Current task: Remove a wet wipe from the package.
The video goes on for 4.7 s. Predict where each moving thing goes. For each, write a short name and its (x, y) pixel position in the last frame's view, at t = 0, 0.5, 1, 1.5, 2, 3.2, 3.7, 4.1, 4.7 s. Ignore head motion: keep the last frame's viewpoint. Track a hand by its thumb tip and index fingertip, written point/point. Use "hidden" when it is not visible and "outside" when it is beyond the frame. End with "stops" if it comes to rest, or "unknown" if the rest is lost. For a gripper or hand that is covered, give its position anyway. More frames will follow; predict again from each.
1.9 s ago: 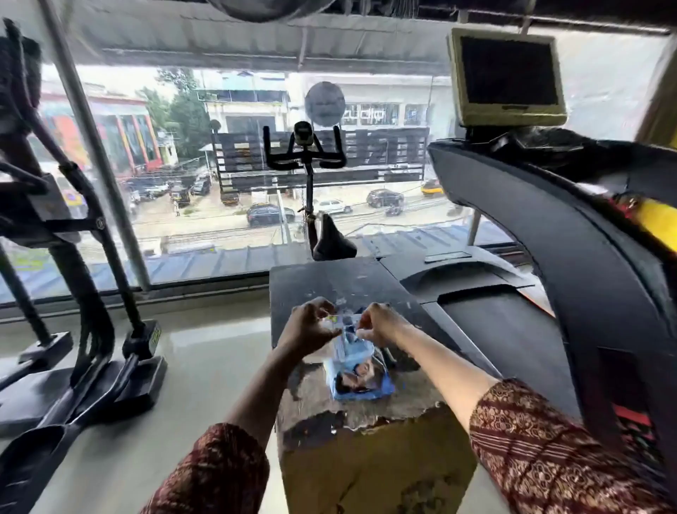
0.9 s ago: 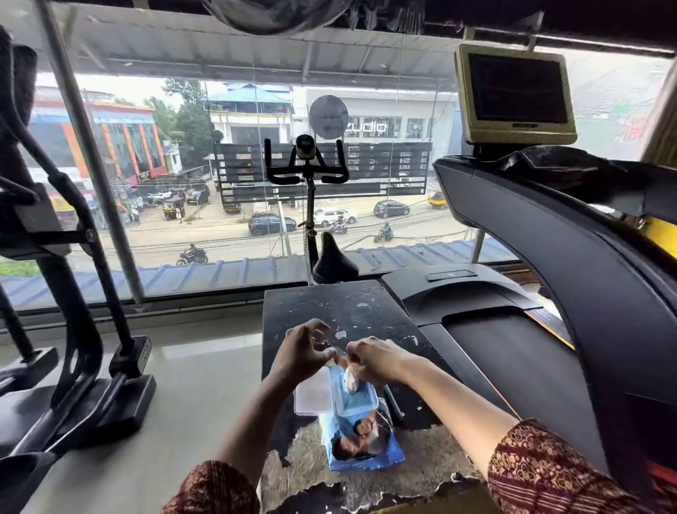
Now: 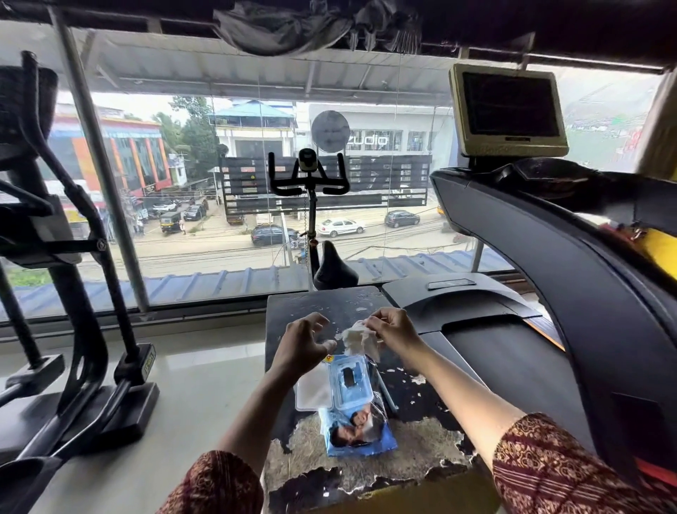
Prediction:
white wet wipe: (360, 340) (370, 326) (361, 327) (430, 328) (553, 339) (425, 242) (392, 230) (376, 215) (384, 206)
left hand: (335, 341)/(327, 322) (342, 335)/(335, 316) (339, 329)/(334, 312) (394, 321)/(390, 306) (511, 321)/(505, 307) (413, 239)/(407, 234) (384, 229)/(379, 224) (369, 212)/(364, 209) (379, 205)/(377, 203)
right hand: (365, 321)/(365, 328) (373, 310)/(370, 317) (365, 314)/(368, 309) (431, 310)/(434, 311) (555, 316)/(555, 318) (422, 230)/(422, 229) (390, 223)/(389, 222) (374, 210)/(373, 210) (382, 201)/(383, 201)

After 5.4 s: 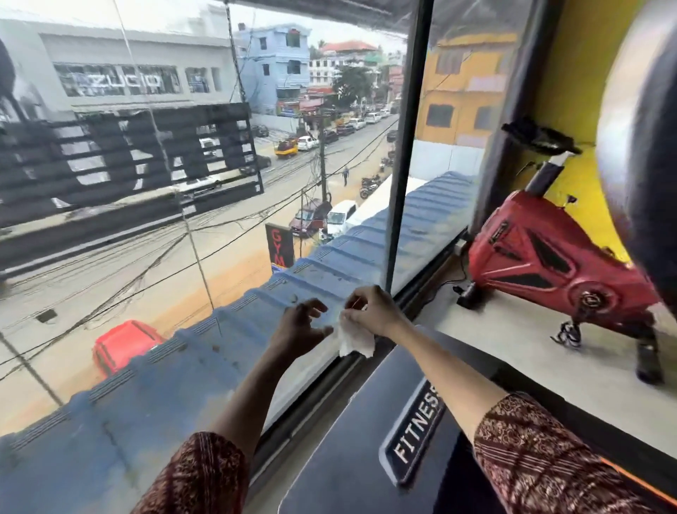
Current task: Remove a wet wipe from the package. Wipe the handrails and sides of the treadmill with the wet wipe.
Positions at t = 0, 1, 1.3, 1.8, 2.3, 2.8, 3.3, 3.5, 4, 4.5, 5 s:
white wet wipe: (355, 335) (532, 476) outside outside outside outside outside outside outside outside hidden
left hand: (332, 329)/(325, 314) (526, 425)/(548, 408) (588, 484)/(622, 477) outside outside outside outside outside outside outside unknown
right hand: (349, 309)/(351, 307) (565, 457)/(560, 455) outside/(602, 503) outside outside outside outside outside outside outside unknown

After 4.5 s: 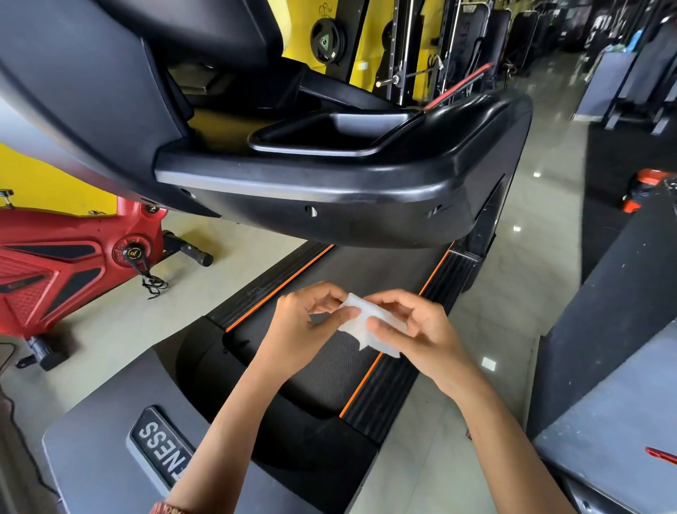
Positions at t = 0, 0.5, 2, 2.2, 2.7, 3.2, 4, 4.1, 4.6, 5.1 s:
white wet wipe: (371, 323) (460, 243) (440, 133) (493, 138) (503, 118) (464, 107) (502, 103) (515, 95) (490, 97) (507, 106)
left hand: (351, 312)/(348, 306) (410, 216)/(407, 191) (436, 162)/(403, 138) (438, 160)/(404, 136) (464, 148)/(437, 127) (467, 142)/(442, 128) (491, 119)/(468, 111) (492, 116)/(469, 108) (501, 104)/(477, 100) (507, 108)/(489, 98)
right hand: (368, 317)/(362, 308) (479, 234)/(477, 231) (455, 157)/(433, 123) (502, 141)/(495, 106) (507, 121)/(480, 100) (483, 103)/(452, 100) (516, 111)/(501, 90) (518, 105)/(498, 89) (506, 95)/(480, 88) (515, 121)/(507, 96)

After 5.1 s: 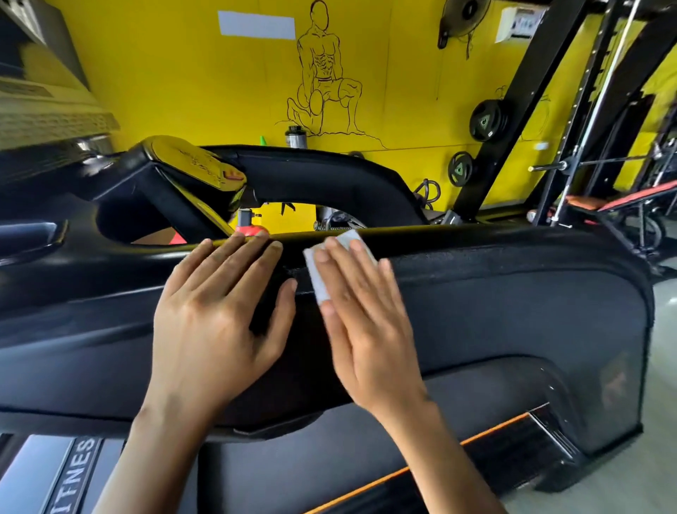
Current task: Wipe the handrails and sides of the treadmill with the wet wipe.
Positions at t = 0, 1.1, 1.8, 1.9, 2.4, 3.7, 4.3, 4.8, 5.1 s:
white wet wipe: (331, 264) (425, 236) (299, 268) (367, 276) (262, 329) (259, 411) (248, 394) (189, 375) (289, 345)
left hand: (283, 273)/(270, 246) (313, 270)/(295, 244) (255, 301)/(240, 261) (215, 320)/(203, 274) (62, 408)/(6, 354) (66, 427)/(20, 389) (156, 402)/(115, 365) stops
right hand: (346, 294)/(341, 247) (441, 249)/(432, 223) (327, 298)/(312, 257) (363, 294)/(361, 250) (226, 357)/(242, 304) (245, 430)/(259, 383) (237, 421)/(232, 377) (211, 396)/(187, 352) (269, 364)/(285, 314)

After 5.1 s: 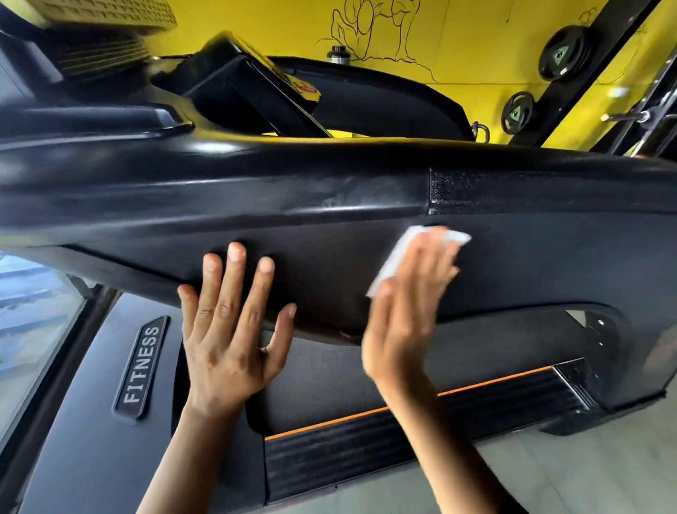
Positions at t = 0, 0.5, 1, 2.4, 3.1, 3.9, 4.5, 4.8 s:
white wet wipe: (415, 258) (358, 257) (502, 237) (444, 244) (606, 269) (597, 247) outside (627, 278)
left hand: (282, 294)/(257, 252) (302, 292)/(288, 247) (417, 280)/(409, 230) (396, 324)/(398, 284) (488, 306)/(490, 269) (517, 303)/(530, 266) (570, 296)/(590, 263) (577, 300)/(593, 270)
right hand: (391, 274)/(412, 226) (353, 284)/(359, 238) (480, 258)/(505, 214) (429, 271)/(432, 228) (590, 280)/(612, 254) (591, 263)/(626, 229) (666, 251)/outside (612, 292)/(620, 267)

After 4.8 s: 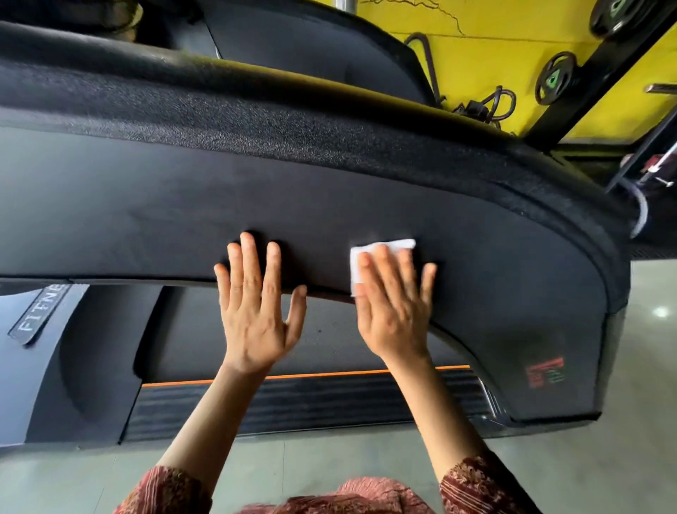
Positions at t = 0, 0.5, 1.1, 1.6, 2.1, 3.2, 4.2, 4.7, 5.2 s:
white wet wipe: (379, 263) (410, 276) (495, 325) (558, 313) (584, 313) (526, 289) (462, 337) (480, 296) (428, 266)
left hand: (297, 281)/(266, 239) (306, 284)/(278, 245) (404, 301)/(407, 264) (453, 308)/(468, 274) (470, 303)/(487, 267) (427, 304)/(438, 267) (392, 313)/(401, 280) (355, 302)/(354, 267) (350, 291)/(346, 254)
right hand: (364, 279)/(365, 247) (409, 290)/(421, 260) (473, 327)/(507, 311) (545, 316)/(574, 311) (563, 308)/(591, 303) (516, 297)/(536, 271) (446, 343)/(475, 320) (439, 313)/(448, 281) (413, 287)/(409, 257)

